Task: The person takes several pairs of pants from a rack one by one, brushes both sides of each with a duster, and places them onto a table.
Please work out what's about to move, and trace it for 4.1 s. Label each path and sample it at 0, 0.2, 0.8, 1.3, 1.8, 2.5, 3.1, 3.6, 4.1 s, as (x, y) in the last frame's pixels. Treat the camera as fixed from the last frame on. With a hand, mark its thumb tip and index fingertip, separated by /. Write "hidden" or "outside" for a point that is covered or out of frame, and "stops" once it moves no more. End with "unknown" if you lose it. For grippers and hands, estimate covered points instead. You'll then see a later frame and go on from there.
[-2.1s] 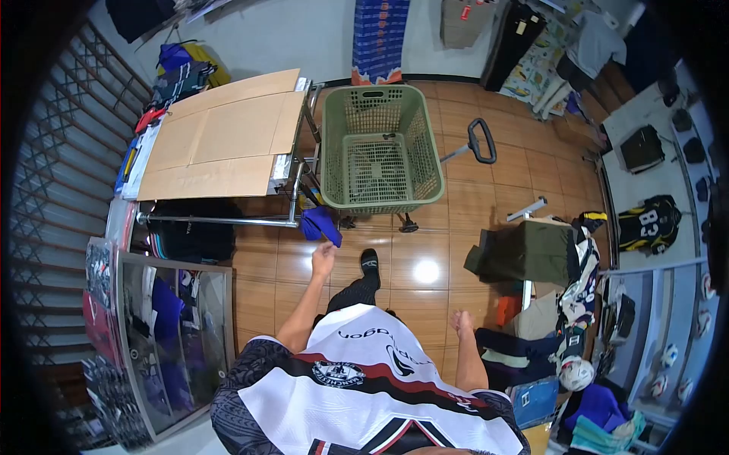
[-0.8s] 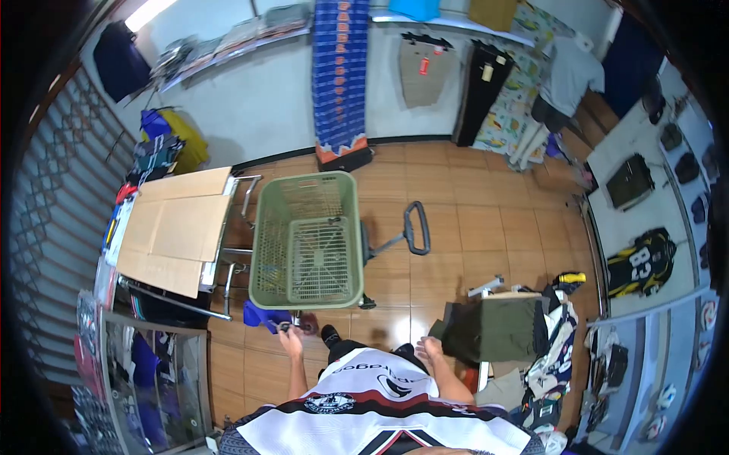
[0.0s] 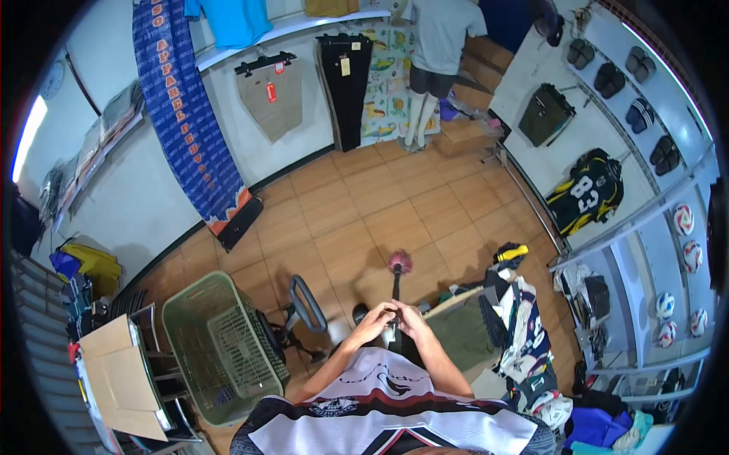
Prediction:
red and black feather duster: (396, 284) (390, 249) (281, 196) (244, 159) (239, 126) (252, 93) (285, 95) (330, 117) (349, 127)
khaki pants with red tags on hanger: (272, 99) (272, 99) (272, 99) (272, 99) (271, 97) (293, 93) (309, 105) (305, 79) (341, 96)
left hand: (393, 314)/(396, 310) (372, 261)/(372, 271) (303, 195)/(305, 195) (263, 164)/(272, 169) (258, 133)/(263, 140) (276, 101)/(278, 106) (307, 100)/(307, 107) (346, 123)/(344, 131) (370, 143)/(368, 150)
right hand: (394, 300)/(388, 305) (387, 258)/(385, 264) (329, 186)/(332, 196) (324, 95)/(325, 97) (277, 61)/(275, 56) (284, 58)/(285, 58) (304, 48)/(293, 48) (320, 29)/(307, 24) (350, 29)/(343, 21)

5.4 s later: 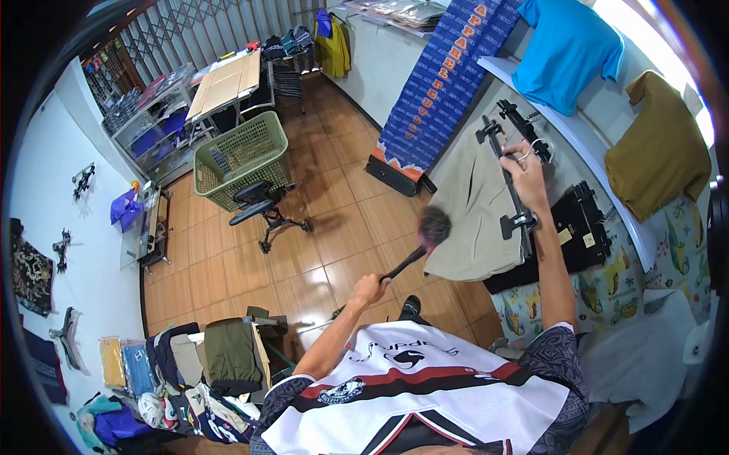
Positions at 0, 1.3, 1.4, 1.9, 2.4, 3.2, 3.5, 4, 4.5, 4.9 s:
red and black feather duster: (416, 255) (335, 238) (337, 208) (315, 183) (317, 312) (221, 406) (222, 424) (214, 431) (223, 429) (207, 420)
khaki pants with red tags on hanger: (476, 214) (419, 183) (406, 180) (388, 162) (345, 187) (205, 281) (179, 296) (172, 319) (189, 352) (190, 350)
left hand: (388, 278)/(383, 279) (335, 270)/(331, 264) (338, 258)/(332, 248) (332, 240)/(325, 235) (323, 330)/(322, 334) (261, 420)/(261, 417) (257, 427)/(261, 421) (231, 423)/(237, 419) (233, 419)/(240, 416) (221, 415)/(227, 411)
right hand: (503, 158)/(505, 153) (426, 121)/(422, 108) (408, 119)/(404, 106) (381, 109)/(375, 104) (317, 140)/(310, 134) (168, 270)/(160, 264) (145, 290)/(139, 287) (148, 321)/(143, 319) (177, 371)/(169, 369) (223, 361)/(222, 363)

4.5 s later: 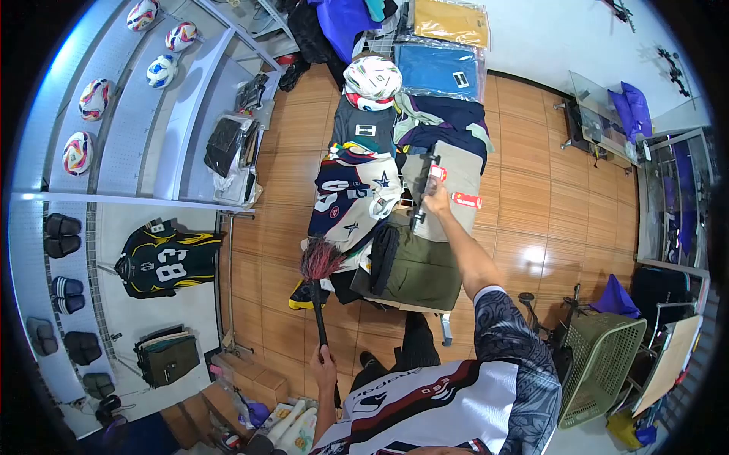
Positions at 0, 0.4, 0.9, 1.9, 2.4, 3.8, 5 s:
red and black feather duster: (317, 296) (329, 290) (367, 316) outside outside outside outside
left hand: (325, 346)/(330, 345) (330, 343)/(336, 343) (339, 359)/(343, 353) outside outside outside outside
right hand: (423, 196)/(430, 175) (416, 282)/(416, 275) (447, 373)/(446, 368) outside outside outside outside

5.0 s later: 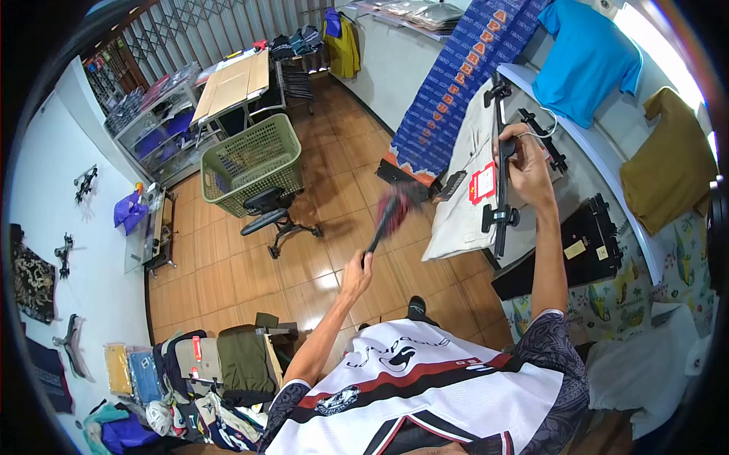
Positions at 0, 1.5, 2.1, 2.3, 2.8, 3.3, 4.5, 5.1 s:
red and black feather duster: (384, 222) (388, 202) (387, 188) (404, 203) (369, 196) (286, 251) (235, 440) (252, 451)
off-white pants on hanger: (467, 188) (473, 192) (472, 195) (464, 201) (429, 225) (310, 225) (160, 325) (183, 368)
left hand: (371, 255)/(368, 254) (371, 245)/(367, 247) (372, 238)/(368, 239) (384, 245)/(378, 244) (357, 254)/(354, 252) (307, 321)/(305, 317) (263, 441)/(270, 440) (262, 443)/(268, 439)
right hand: (507, 159)/(501, 137) (487, 150)/(487, 143) (489, 148)/(484, 134) (484, 145)/(476, 130) (423, 153)/(415, 137) (270, 181)/(263, 165) (146, 319)/(138, 314) (190, 384)/(184, 375)

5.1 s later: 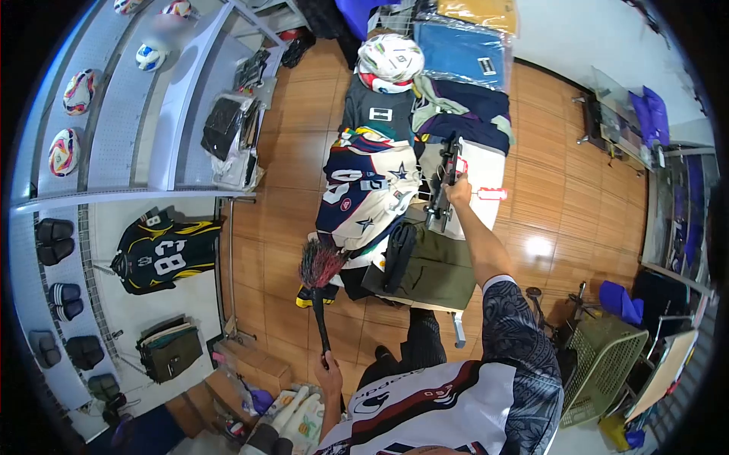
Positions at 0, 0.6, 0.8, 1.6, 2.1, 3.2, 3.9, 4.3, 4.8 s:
red and black feather duster: (318, 299) (322, 296) (324, 297) (327, 296) (330, 294) (319, 295) (330, 293) (348, 319) (418, 412)
left hand: (328, 353)/(332, 357) (333, 346)/(336, 349) (336, 345)/(339, 347) (338, 345)/(341, 347) (340, 344)/(342, 345) (331, 343)/(335, 346) (333, 345)/(338, 348) (330, 363)/(331, 363) (378, 422)/(371, 412)
right hand: (444, 186)/(459, 177) (432, 193)/(444, 179) (435, 190)/(447, 177) (446, 197)/(459, 186) (420, 192)/(431, 181) (433, 189)/(445, 180) (437, 284)/(438, 281) (442, 365)/(442, 363) (397, 427)/(396, 425)

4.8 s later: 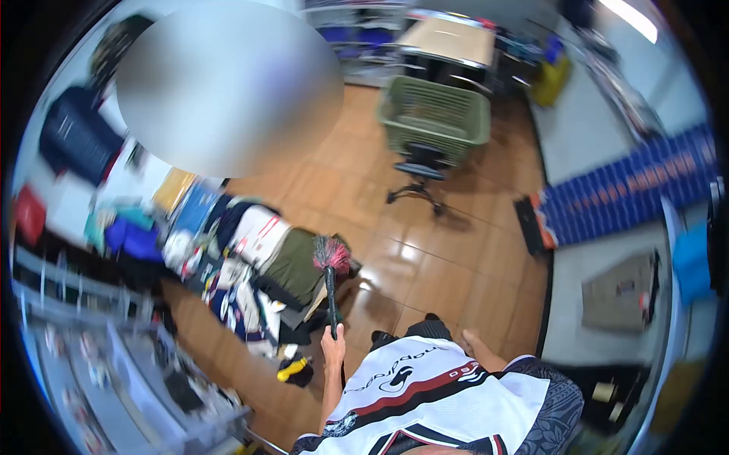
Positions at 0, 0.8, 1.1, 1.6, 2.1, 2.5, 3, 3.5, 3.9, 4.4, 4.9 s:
red and black feather duster: (330, 282) (538, 270) (527, 270) (519, 266) (580, 232) (570, 286) (561, 314) (597, 290) (574, 251) (513, 286) (515, 212)
khaki pants with navy tag on hanger: (618, 293) (650, 298) (649, 295) (647, 303) (633, 327) (640, 319) (626, 302) (633, 323) (642, 333) (635, 328) (597, 313)
left hand: (340, 325)/(337, 331) (520, 302)/(507, 306) (511, 306)/(497, 310) (506, 302)/(494, 301) (559, 265)/(554, 267) (542, 288)/(539, 282) (522, 317)/(521, 310) (554, 303)/(554, 296) (544, 279)/(543, 273) (486, 295)/(482, 292) (496, 243)/(493, 242)
right hand: (462, 332)/(458, 334) (649, 310)/(654, 308) (653, 297)/(656, 295) (649, 303)/(651, 304) (646, 304)/(643, 309) (657, 303)/(652, 305) (650, 284)/(646, 289) (660, 293)/(663, 290) (658, 319)/(666, 304) (649, 320)/(657, 306) (616, 295)/(627, 289)

